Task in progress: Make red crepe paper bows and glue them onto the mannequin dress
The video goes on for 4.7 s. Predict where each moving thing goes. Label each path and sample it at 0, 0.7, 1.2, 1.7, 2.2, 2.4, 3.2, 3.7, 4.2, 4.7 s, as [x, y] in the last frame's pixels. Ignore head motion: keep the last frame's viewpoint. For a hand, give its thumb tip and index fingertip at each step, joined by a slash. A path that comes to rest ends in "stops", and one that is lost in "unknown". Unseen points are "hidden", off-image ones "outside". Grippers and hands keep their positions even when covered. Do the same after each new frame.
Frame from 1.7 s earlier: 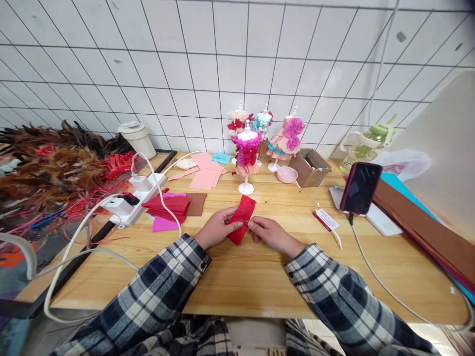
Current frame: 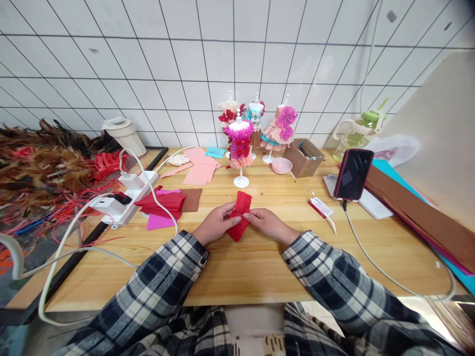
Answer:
red crepe paper for bow: [240, 217] [239, 217] [240, 219] [240, 221] [237, 229] [237, 228] [234, 211] [239, 215] [247, 213] [241, 208]
small red crepe paper square: hidden hidden hidden hidden [245, 195] [246, 204] [262, 192] [260, 183] stops
black thread snips: hidden hidden hidden hidden [249, 206] [255, 208] [261, 201] [270, 202] stops
left hand: [244, 219]/[247, 203] [243, 220]/[244, 200] [246, 221]/[249, 204] [246, 222]/[250, 207] [242, 220]/[241, 199] [241, 216]/[240, 198] [233, 204]/[225, 190] [240, 210]/[230, 187] [248, 230]/[241, 200] [232, 214]/[239, 214]
right hand: [243, 215]/[246, 227] [242, 216]/[245, 226] [241, 216]/[242, 225] [241, 217]/[240, 225] [249, 206]/[252, 218] [255, 203]/[256, 210] [263, 204]/[259, 196] [245, 208]/[244, 209] [253, 203]/[251, 208] [252, 208]/[248, 203]

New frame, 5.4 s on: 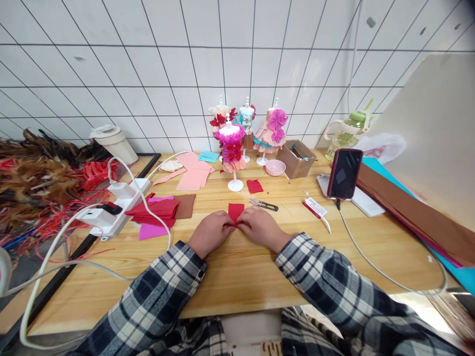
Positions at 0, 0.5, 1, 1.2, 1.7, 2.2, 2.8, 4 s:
red crepe paper for bow: [235, 213] [237, 213] [236, 215] [236, 215] [236, 216] [237, 217] [237, 220] [235, 225]

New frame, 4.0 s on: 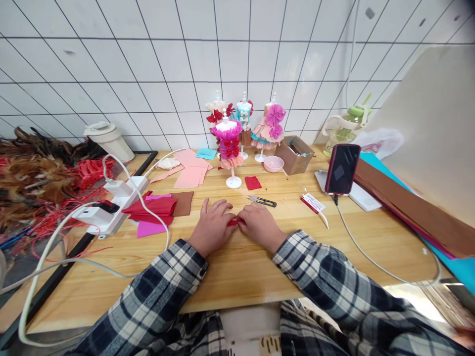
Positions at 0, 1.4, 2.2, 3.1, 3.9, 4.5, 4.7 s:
red crepe paper for bow: [233, 222] [232, 210] [235, 206] [235, 209] [235, 208] [241, 229] [238, 225]
left hand: [236, 224]/[237, 220] [228, 216]/[228, 216] [234, 212]/[231, 213] [233, 213]/[232, 213] [229, 211]/[230, 211] [235, 229]/[237, 230] [233, 225]/[234, 227]
right hand: [239, 222]/[240, 222] [280, 201]/[283, 202] [232, 215]/[235, 216] [233, 214]/[236, 214] [240, 217]/[234, 218] [241, 219]/[243, 220] [238, 221]/[241, 221]

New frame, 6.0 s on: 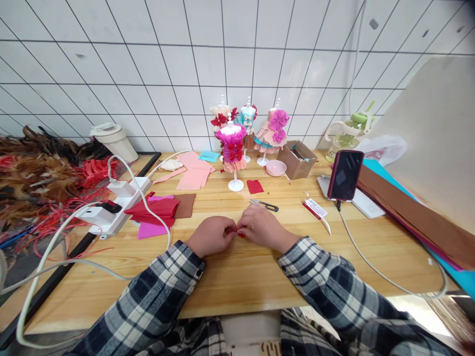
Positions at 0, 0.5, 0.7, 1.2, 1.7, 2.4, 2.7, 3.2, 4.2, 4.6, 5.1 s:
red crepe paper for bow: [240, 232] [236, 210] [236, 210] [240, 218] [239, 222] [238, 213] [235, 216] [239, 206] [240, 217] [231, 218] [235, 217]
left hand: [235, 233]/[236, 236] [234, 216]/[235, 216] [233, 216]/[234, 216] [237, 220]/[242, 221] [240, 225]/[241, 225] [236, 220]/[236, 215] [229, 216]/[234, 214] [237, 214]/[238, 211] [237, 221]/[235, 221] [238, 224]/[240, 211] [236, 220]/[237, 220]
right hand: [238, 231]/[239, 231] [244, 217]/[242, 218] [240, 215]/[238, 207] [238, 218]/[241, 216] [241, 217]/[242, 217] [243, 213]/[245, 212] [247, 208]/[239, 216] [241, 214]/[245, 212] [237, 222]/[239, 214] [241, 217]/[244, 220] [254, 208]/[257, 201]

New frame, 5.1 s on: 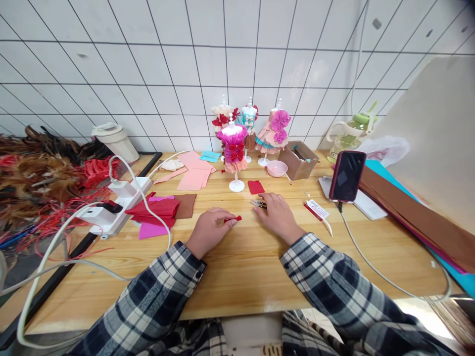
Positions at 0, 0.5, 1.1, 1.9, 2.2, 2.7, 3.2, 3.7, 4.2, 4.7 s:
red crepe paper for bow: [235, 219] [230, 209] [233, 211] [234, 211] [235, 212] [235, 213] [232, 211] [234, 214] [235, 215] [234, 220]
black thread snips: [261, 205] [244, 213] [240, 217] stops
left hand: [237, 221]/[238, 221] [232, 213]/[231, 213] [235, 214]/[234, 214] [235, 214]/[234, 214] [236, 216]/[235, 215] [237, 217]/[235, 217] [234, 215]/[234, 214] [236, 218]/[234, 219] [237, 220]/[237, 222] [238, 221]/[238, 223]
right hand: [255, 209]/[257, 202] [248, 213]/[249, 215] [244, 216]/[245, 220] [243, 216]/[244, 219] [241, 218]/[241, 221] [239, 218]/[243, 225] stops

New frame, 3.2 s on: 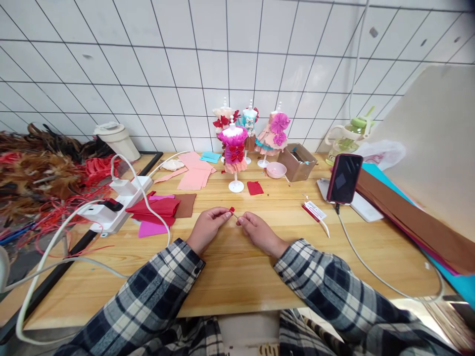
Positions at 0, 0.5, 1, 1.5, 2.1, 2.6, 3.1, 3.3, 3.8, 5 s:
red crepe paper for bow: [232, 211] [233, 213] [234, 215] [233, 219] [232, 222] [235, 225] [233, 226] [232, 223] [231, 220] [235, 216]
black thread snips: [238, 218] [238, 218] [239, 218] [240, 218] [254, 207] [259, 207] stops
right hand: [239, 217]/[240, 225] [238, 216]/[238, 225] [238, 216]/[239, 225] [239, 216]/[241, 225] [250, 212]/[249, 206] [241, 218]/[241, 219] [239, 219]/[240, 220] [238, 218]/[239, 220] [236, 219]/[239, 220] [235, 222]/[239, 218]

